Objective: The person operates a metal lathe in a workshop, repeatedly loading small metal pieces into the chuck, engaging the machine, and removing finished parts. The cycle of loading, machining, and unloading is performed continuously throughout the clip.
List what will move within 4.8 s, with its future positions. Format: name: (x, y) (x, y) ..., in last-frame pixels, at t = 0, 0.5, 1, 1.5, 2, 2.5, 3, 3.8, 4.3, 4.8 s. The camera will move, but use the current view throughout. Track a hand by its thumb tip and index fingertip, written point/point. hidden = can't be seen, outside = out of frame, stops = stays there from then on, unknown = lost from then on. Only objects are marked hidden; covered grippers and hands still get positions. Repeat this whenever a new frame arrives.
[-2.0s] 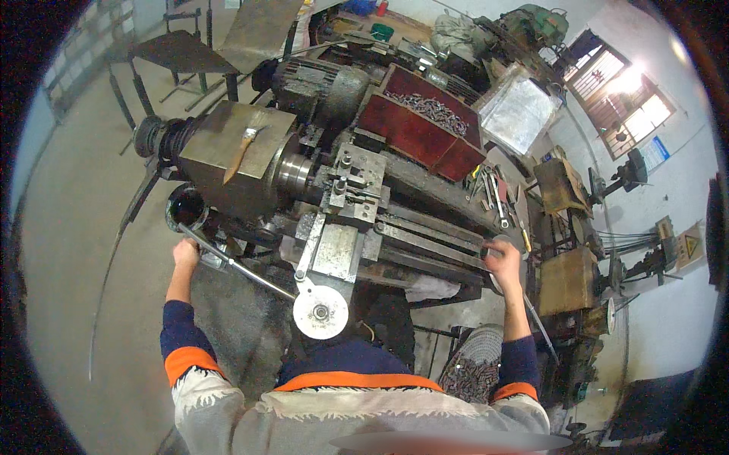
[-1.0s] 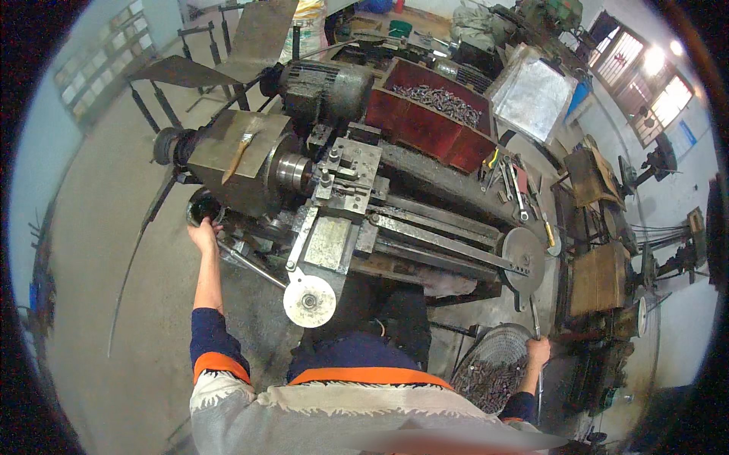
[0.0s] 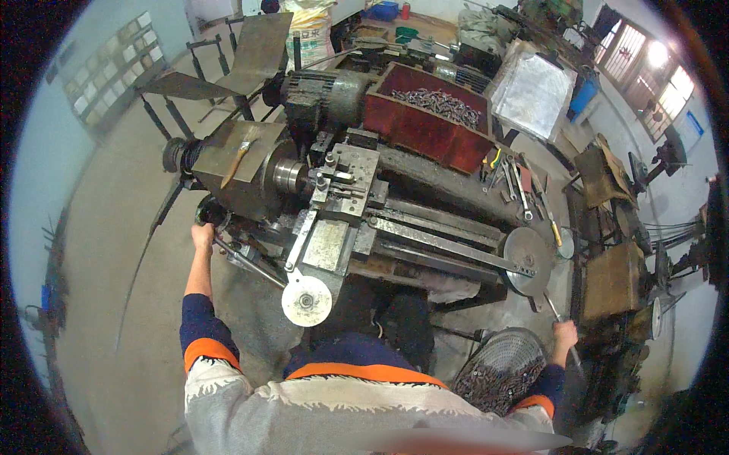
chrome feed lever with white disc: (245, 260) (234, 307) (231, 303) (232, 307) (239, 315) stops
steel feed lever with dark disc: (565, 333) (552, 345) (544, 348) (566, 333) (574, 323) stops
long curved chuck clamping lever: (148, 239) (148, 239) (148, 239) (148, 239) (148, 239) (148, 239) (148, 239) (172, 252) (156, 249) (156, 249)
sliding steel tool carriage: (345, 182) (347, 200) (348, 198) (344, 199) (343, 199) (335, 197) stops
small cylindrical metal workpiece: hidden hidden hidden hidden hidden hidden hidden (313, 176) (265, 193) (296, 207)
left hand: (210, 224)/(207, 223) (188, 300)/(184, 296) (188, 292)/(180, 288) (188, 302)/(183, 302) (182, 298)/(183, 298) (243, 244)/(237, 249) (238, 253)/(234, 250) (180, 275)/(169, 283) (255, 194)/(269, 202) (293, 210)/(294, 220)
right hand: (557, 326)/(565, 327) (548, 342)/(556, 348) (540, 348)/(546, 355) (564, 328)/(569, 330) (564, 318)/(578, 312) (522, 340)/(527, 337) (532, 274)/(537, 262) (316, 180)/(319, 176) (288, 221)/(271, 204) (312, 234)/(299, 220)

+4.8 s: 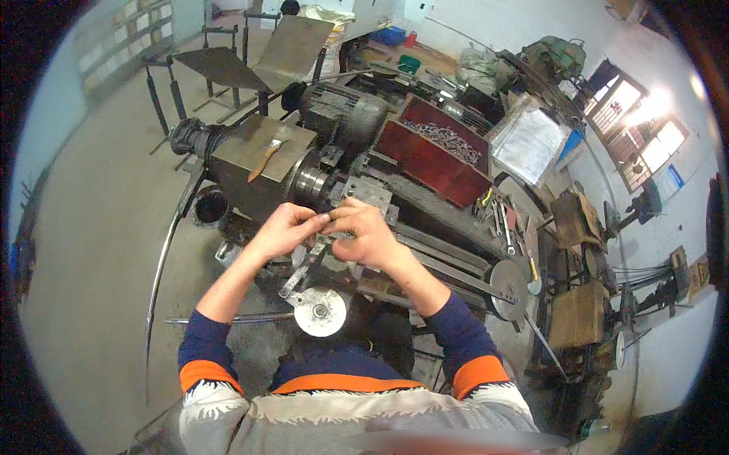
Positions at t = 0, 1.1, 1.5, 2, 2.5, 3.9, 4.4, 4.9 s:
chrome feed lever with white disc: (235, 320) (235, 320) (235, 320) (235, 320) (231, 318) (228, 300) (251, 262) (251, 262)
steel feed lever with dark disc: (548, 347) (548, 347) (548, 347) (548, 347) (544, 348) (530, 360) (521, 366) (536, 355)
long curved chuck clamping lever: (167, 239) (131, 232) (147, 218) stops
small cylindrical metal workpiece: (325, 217) (332, 193) hidden hidden hidden hidden hidden hidden
left hand: (324, 220)/(318, 230) (118, 251)/(118, 249) (166, 220)/(162, 210) (211, 248)/(210, 245) (176, 291)/(173, 291) (169, 272)/(167, 271) (212, 212)/(209, 211) (207, 213)/(204, 212)
right hand: (338, 246)/(327, 231) (336, 197)/(337, 192) (368, 199)/(363, 182) (506, 296)/(507, 287) (534, 342)/(539, 341) (524, 353)/(529, 357) (517, 364)/(521, 369) (531, 349)/(535, 352)

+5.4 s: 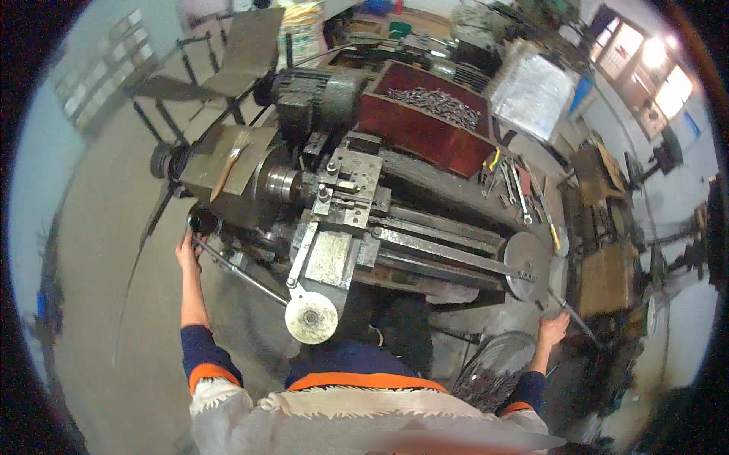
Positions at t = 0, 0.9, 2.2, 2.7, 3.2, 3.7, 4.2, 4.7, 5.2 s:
long curved chuck clamping lever: (141, 248) (141, 248) (161, 257) (161, 256) (158, 222) (155, 230) (159, 269) stops
small cylindrical metal workpiece: hidden hidden hidden hidden hidden hidden (506, 327) (354, 259) (322, 241)
left hand: (191, 235)/(195, 235) (224, 266)/(219, 263) (171, 268)/(171, 271) (170, 265)/(167, 268) (170, 258)/(166, 260) (161, 256)/(160, 257) (208, 256)/(200, 238) (356, 262)/(346, 263) (318, 239)/(315, 250)
right hand: (543, 319)/(563, 308) (509, 280)/(513, 265) (384, 254)/(369, 221) (438, 146)/(436, 118) (527, 336)/(531, 331) (498, 372)/(501, 374) (498, 340)/(502, 326) (370, 300)/(354, 272) (344, 273)/(321, 258)

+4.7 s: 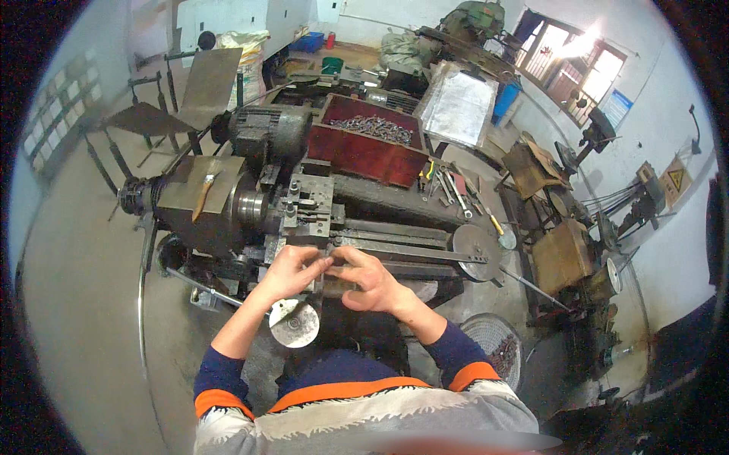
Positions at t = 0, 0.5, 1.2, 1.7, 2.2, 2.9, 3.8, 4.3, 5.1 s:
chrome feed lever with white disc: (216, 295) (216, 295) (216, 295) (216, 295) (216, 295) (216, 295) (221, 297) (220, 298) (212, 347)
steel feed lever with dark disc: (535, 289) (535, 289) (535, 289) (535, 289) (535, 289) (540, 293) (511, 325) (507, 322) (514, 318)
long curved chuck clamping lever: (141, 293) (141, 293) (141, 308) (115, 301) (116, 283) stops
small cylindrical metal workpiece: (328, 258) (298, 246) (272, 213) (276, 213) hidden hidden hidden hidden hidden
left hand: (330, 260)/(321, 265) (295, 245)/(292, 257) (150, 351)/(144, 353) (113, 337)/(110, 336) (142, 288)/(135, 284) (178, 296)/(171, 288) (175, 262)/(167, 261) (175, 264)/(167, 261) (161, 349)/(157, 350)
right hand: (347, 293)/(330, 269) (321, 271)/(300, 260) (283, 219)/(278, 210) (286, 217)/(284, 209) (300, 215)/(290, 199) (512, 281)/(516, 269) (503, 321)/(510, 321) (501, 321)/(508, 320) (512, 316)/(519, 319)

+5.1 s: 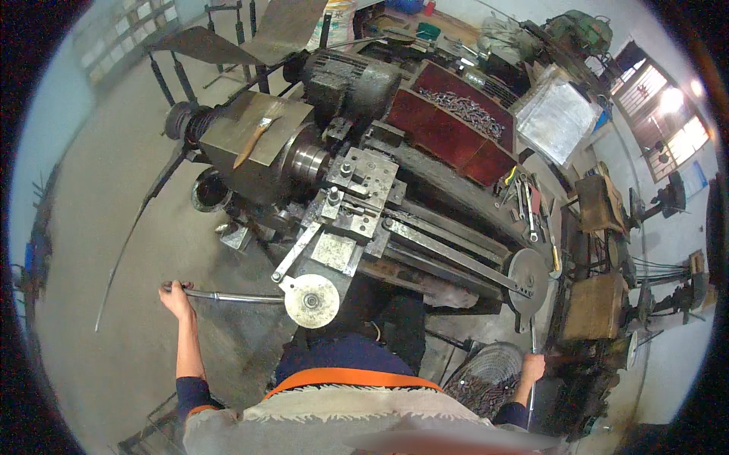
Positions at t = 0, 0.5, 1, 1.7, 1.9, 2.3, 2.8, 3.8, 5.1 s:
steel feed lever with dark disc: (533, 361) (527, 365) (557, 344) stops
long curved chuck clamping lever: (138, 216) (138, 216) (138, 216) (138, 216) (138, 216) (138, 216) (138, 216) (138, 216) (162, 237)
small cylindrical metal workpiece: hidden hidden hidden hidden hidden hidden hidden (288, 184) (329, 172)
left hand: (175, 281)/(170, 280) (176, 268)/(170, 265) (172, 293)/(171, 295) (231, 231)/(222, 230) (237, 233)/(232, 233) (242, 232)/(239, 229) (209, 228)/(204, 221) (228, 190)/(244, 198) (166, 276)/(157, 275)
right hand: (531, 354)/(536, 359) (525, 357)/(527, 364) (551, 334)/(555, 337) (496, 356)/(502, 351) (504, 348)/(508, 344) (516, 317)/(522, 308) (420, 193)/(419, 171) (322, 217)/(298, 193) (335, 175)/(336, 170)

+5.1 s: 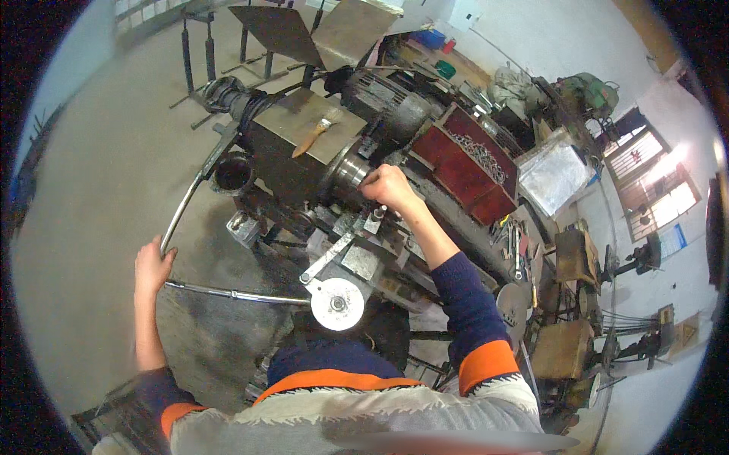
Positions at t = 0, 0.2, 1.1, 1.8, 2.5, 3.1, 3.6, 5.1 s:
chrome feed lever with white disc: (236, 295) (236, 295) (236, 295) (231, 298) (230, 282) (229, 272) (256, 243) (249, 243)
steel feed lever with dark disc: (531, 373) (531, 373) (531, 373) (529, 374) (503, 383) (520, 378) (505, 386) (538, 365)
long curved chuck clamping lever: (181, 209) (174, 206) (166, 177) stops
sliding steel tool carriage: (387, 220) (387, 220) (387, 220) (387, 217) (387, 212) (379, 209) (384, 198) (384, 204)
left hand: (171, 253)/(160, 249) (152, 245)/(148, 240) (233, 225)/(234, 216) (173, 261)/(174, 261) (173, 234)/(174, 232) (183, 224)/(180, 220) (234, 178)/(229, 172) (243, 221)/(232, 224)
right hand: (367, 190)/(367, 186) (368, 193)/(370, 190) (491, 282)/(490, 269) (517, 364)/(524, 362) (497, 380)/(501, 381) (512, 367)/(518, 371) (502, 379)/(504, 383) (483, 362)/(487, 356)

